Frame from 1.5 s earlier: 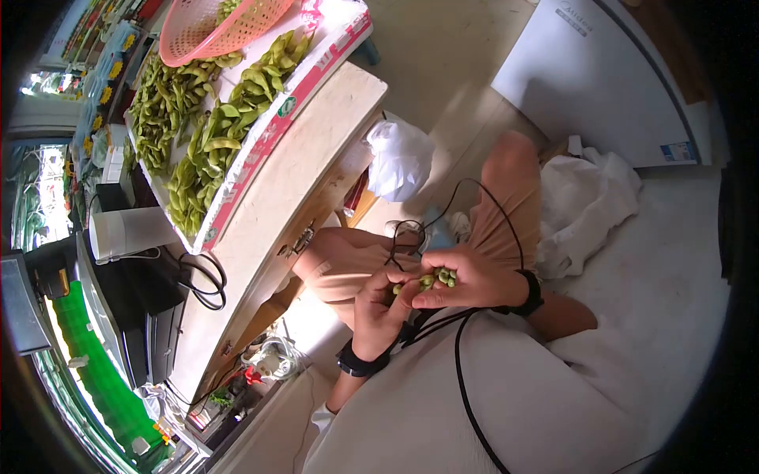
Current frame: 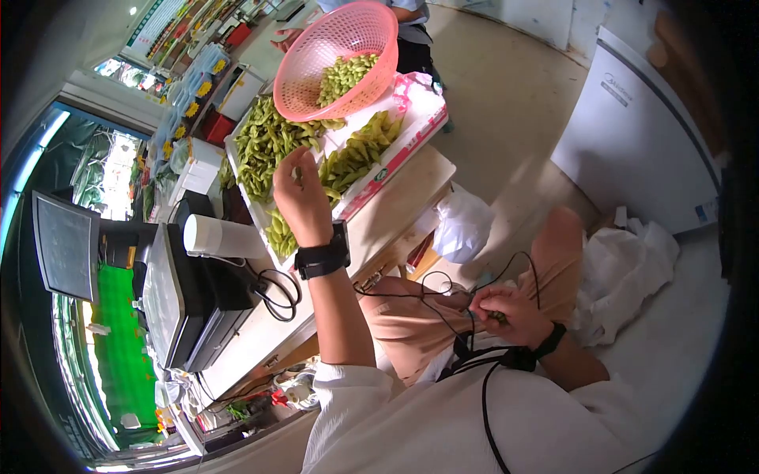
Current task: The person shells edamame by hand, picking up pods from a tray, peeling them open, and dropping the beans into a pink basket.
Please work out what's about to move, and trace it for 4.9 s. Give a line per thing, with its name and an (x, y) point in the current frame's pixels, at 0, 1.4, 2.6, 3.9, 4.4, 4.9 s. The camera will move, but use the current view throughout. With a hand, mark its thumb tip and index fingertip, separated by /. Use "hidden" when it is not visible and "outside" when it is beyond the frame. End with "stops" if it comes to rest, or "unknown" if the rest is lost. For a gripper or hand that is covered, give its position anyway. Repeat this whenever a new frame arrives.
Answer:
handful of shelled green beans: (498, 316) (492, 292) stops
left hand: (305, 154)/(302, 152) (459, 312)/(461, 300) (464, 312)/(460, 306) (460, 307)/(466, 297) (458, 303)/(457, 291) (463, 301)/(460, 296)
right hand: (484, 304)/(476, 307) (479, 297)/(467, 287) (475, 304)/(476, 303) (465, 303)/(472, 302) (472, 297)/(468, 295) (473, 296)/(477, 301)

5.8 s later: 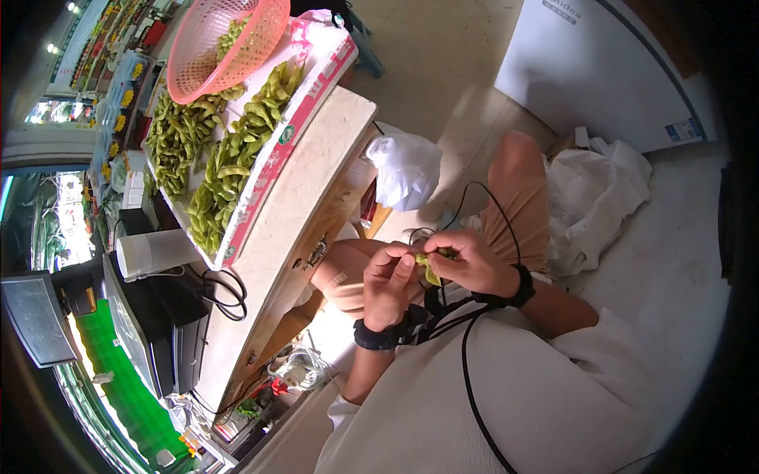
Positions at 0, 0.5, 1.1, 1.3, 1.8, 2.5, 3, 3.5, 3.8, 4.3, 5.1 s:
green edamame pod: (427, 267) (425, 266) (427, 272) (430, 277) (418, 262) (222, 169) hidden hidden hidden hidden hidden
handful of shelled green beans: (446, 252) (444, 248) (443, 250) (440, 254) (456, 250) (482, 243) (396, 154) (249, 37) outside hidden hidden
left hand: (410, 258)/(411, 252) (408, 255)/(412, 252) (410, 262)/(414, 251) (413, 264)/(416, 254) (406, 255)/(408, 249) (224, 139)/(220, 127) (359, 245)/(360, 225) (411, 317)/(419, 307) (380, 330)/(385, 322) unknown
right hand: (430, 262)/(431, 256) (425, 258)/(425, 261) (423, 259)/(427, 259) (418, 268)/(424, 267) (430, 251)/(425, 259) (463, 209)/(458, 229) (474, 196)/(478, 223) (222, 11)/(227, 30) outside (155, 61)/(178, 37) (174, 147)/(157, 144)

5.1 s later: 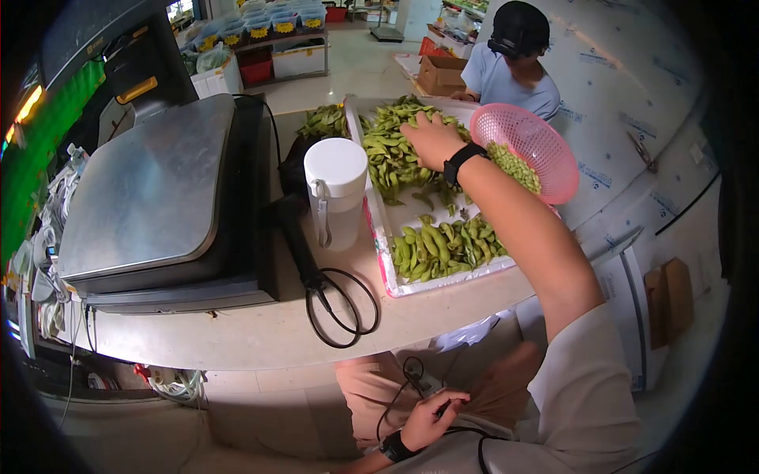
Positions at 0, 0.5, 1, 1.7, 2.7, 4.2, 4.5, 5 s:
small bunch of edamame pods: hidden hidden (437, 101) hidden (435, 136) (484, 445) (464, 436) (468, 435)
left hand: (456, 405)/(466, 397) (455, 403)/(466, 395) (459, 405)/(469, 397) (457, 408)/(467, 400) (450, 410)/(459, 402) (465, 416)/(492, 410) (457, 419)/(466, 419) (469, 418)/(473, 421)
right hand: (423, 159)/(410, 134) (433, 129)/(431, 113) (434, 109)/(435, 100) (429, 161)/(427, 128) (434, 148)/(433, 139) (489, 455)/(491, 444) (473, 451)/(480, 443) (481, 445)/(485, 437)

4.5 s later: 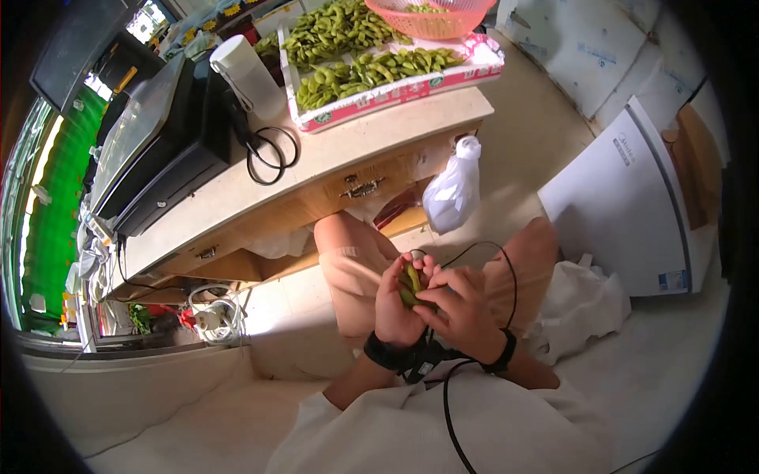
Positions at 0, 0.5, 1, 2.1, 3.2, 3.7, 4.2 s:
small bunch of edamame pods: (409, 287) (416, 286) (432, 291) (435, 292) (434, 289) (438, 300) hidden
green edamame pod: hidden (425, 296) (456, 276) (466, 276) (461, 275) (473, 292) (467, 297)
left hand: (395, 260)/(406, 260) (411, 260)/(418, 265) (456, 292)/(452, 281) (457, 287)/(455, 281) (453, 289)/(451, 283) (453, 301)/(458, 298) (460, 300)/(460, 296)
right hand: (423, 310)/(426, 296) (438, 305)/(439, 291) (469, 285)/(464, 276) (476, 285)/(470, 286) (469, 282)/(466, 283) (466, 303)/(470, 297) (471, 297)/(462, 296)

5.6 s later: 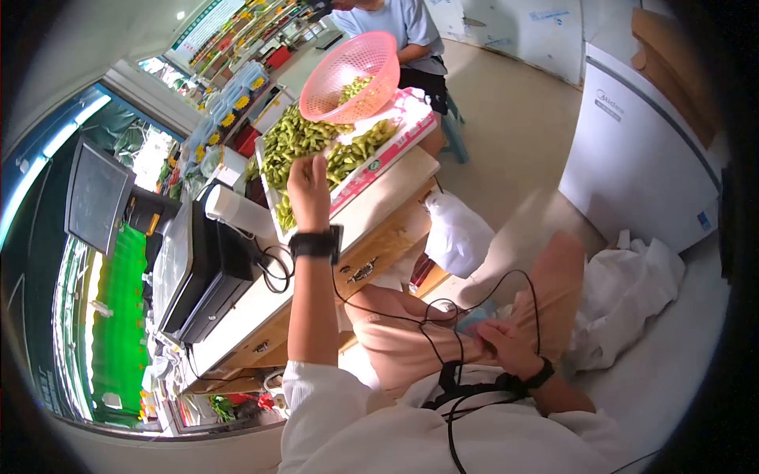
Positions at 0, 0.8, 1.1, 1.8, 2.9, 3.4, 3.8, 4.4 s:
left hand: (319, 156)/(321, 161) (432, 334)/(450, 326) (450, 348)/(452, 340) (451, 350)/(453, 345) (447, 343)/(445, 340) (446, 343)/(447, 342) (438, 339)/(437, 338) (452, 348)/(450, 341)
right hand: (481, 327)/(473, 338) (451, 344)/(452, 341) (458, 337)/(459, 332) (464, 340)/(462, 340) (460, 338)/(461, 337) (456, 344)/(454, 339) (464, 336)/(457, 339) (463, 342)/(460, 343)

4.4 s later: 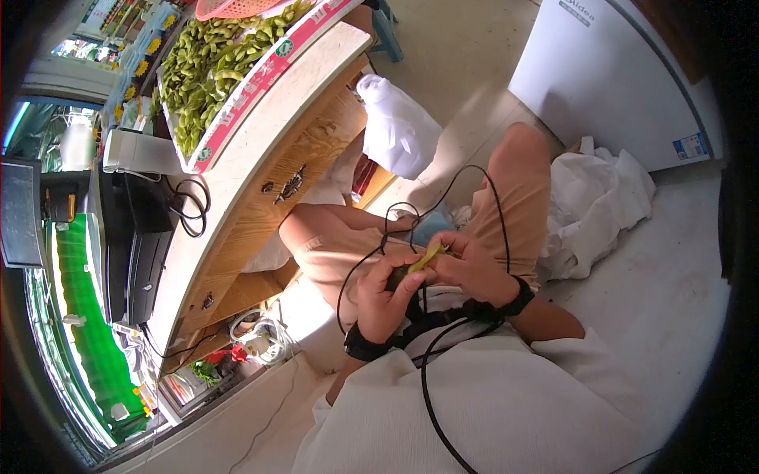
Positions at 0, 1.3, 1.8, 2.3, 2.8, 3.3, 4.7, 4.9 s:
small bunch of edamame pods: (395, 278) (374, 274) hidden hidden hidden hidden hidden hidden
green edamame pod: (425, 258) (405, 242) (192, 114) hidden hidden hidden hidden hidden
left hand: (418, 270)/(413, 260) (393, 258)/(389, 251) (196, 86)/(196, 91) (251, 101)/(279, 105) (418, 265)/(417, 240) (413, 268)/(408, 256) (423, 263)/(415, 252) (423, 268)/(420, 258)
right hand: (431, 261)/(427, 263) (420, 261)/(412, 265) (424, 257)/(425, 271) (431, 254)/(427, 265) (420, 269)/(413, 264) (425, 257)/(418, 251) (431, 255)/(434, 256) (430, 256)/(435, 258)

